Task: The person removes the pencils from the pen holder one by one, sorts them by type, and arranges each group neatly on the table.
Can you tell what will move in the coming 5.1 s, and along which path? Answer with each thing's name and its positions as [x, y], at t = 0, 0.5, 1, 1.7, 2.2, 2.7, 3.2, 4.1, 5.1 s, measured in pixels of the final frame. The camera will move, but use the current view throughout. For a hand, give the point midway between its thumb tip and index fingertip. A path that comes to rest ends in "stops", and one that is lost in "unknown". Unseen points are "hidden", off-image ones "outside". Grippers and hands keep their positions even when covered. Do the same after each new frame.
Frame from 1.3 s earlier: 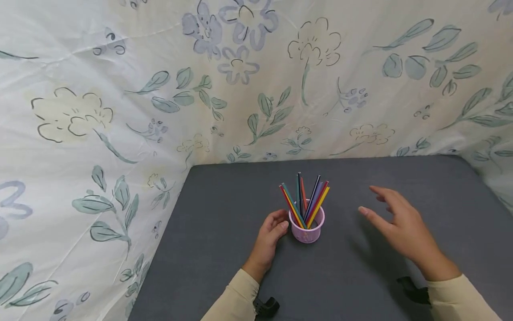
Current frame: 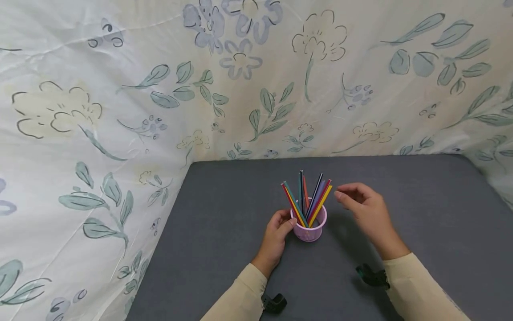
yellow pencil: [321, 206] [321, 206] [320, 206] [323, 206] [329, 203] [337, 198] [347, 194] [360, 216] [370, 239]
right hand: [339, 191] [333, 192] [330, 193] [334, 190] [344, 185] [352, 180] [362, 174] [365, 186] [366, 206]

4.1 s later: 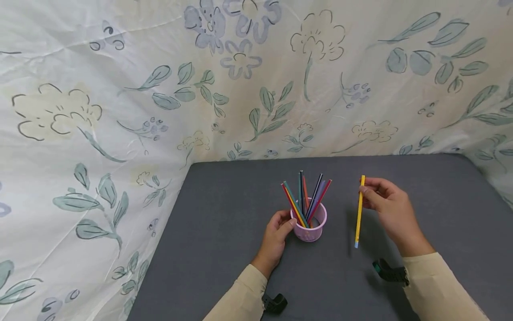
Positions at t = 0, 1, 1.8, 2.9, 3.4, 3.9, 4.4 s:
yellow pencil: [360, 211] [370, 233] [369, 240] [374, 238] stops
right hand: [364, 184] [367, 205] [366, 212] [361, 206] [332, 210] [324, 215] [325, 217]

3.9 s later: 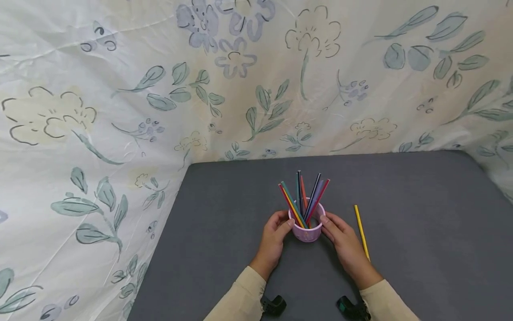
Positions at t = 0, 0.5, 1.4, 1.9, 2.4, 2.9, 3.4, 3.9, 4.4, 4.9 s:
red pencil with eraser: [290, 206] [290, 206] [292, 205] [288, 202] [282, 198] [272, 192] [267, 194] [262, 209] [258, 223] [256, 229]
left hand: [294, 217] [290, 211] [291, 202] [286, 198] [280, 194] [268, 183] [262, 180] [260, 195] [258, 208] [256, 214]

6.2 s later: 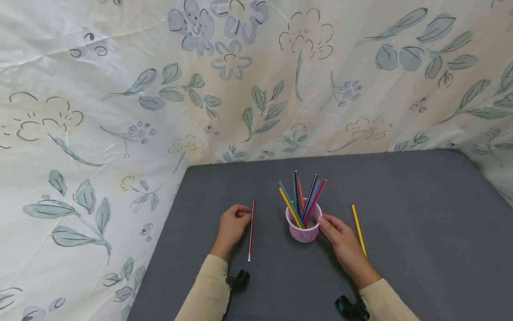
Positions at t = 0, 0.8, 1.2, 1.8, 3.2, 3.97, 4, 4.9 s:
teal pencil with eraser: [292, 203] [292, 203] [292, 203] [292, 202] [283, 189] [270, 189] [270, 188] [265, 202]
left hand: [252, 214] [271, 205] [282, 200] [291, 197] [277, 178] [263, 172] [263, 172] [261, 182]

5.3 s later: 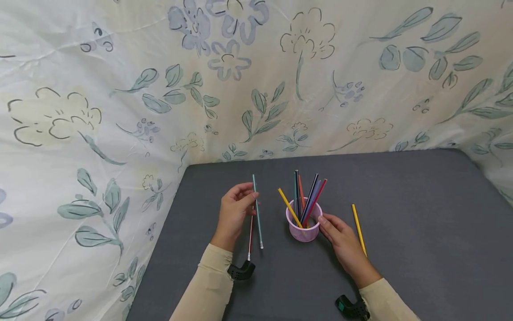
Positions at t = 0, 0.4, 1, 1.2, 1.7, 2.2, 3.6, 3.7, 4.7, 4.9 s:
teal pencil with eraser: [257, 211] [251, 226] [244, 237] [245, 235] [251, 229] stops
teal pencil with eraser: [296, 196] [296, 196] [296, 196] [296, 196] [296, 196] [296, 196] [296, 196] [296, 196] [288, 199] [286, 199]
left hand: [258, 190] [252, 199] [248, 209] [248, 210] [248, 209] [258, 198] [295, 197] [296, 197] [290, 195] [287, 195]

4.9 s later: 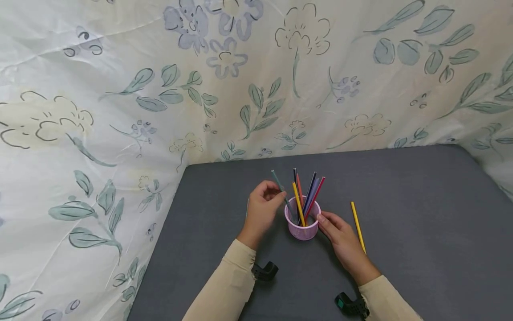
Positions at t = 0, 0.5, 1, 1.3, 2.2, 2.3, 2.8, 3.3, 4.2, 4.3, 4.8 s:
teal pencil with eraser: [285, 195] [275, 189] [269, 187] [263, 189] [247, 204] [245, 208] [241, 222] [244, 225] [241, 233] [241, 233] hidden
left hand: [286, 191] [274, 182] [267, 179] [261, 179] [246, 193] [245, 196] [243, 210] [245, 212] [257, 199] [262, 199] [280, 197]

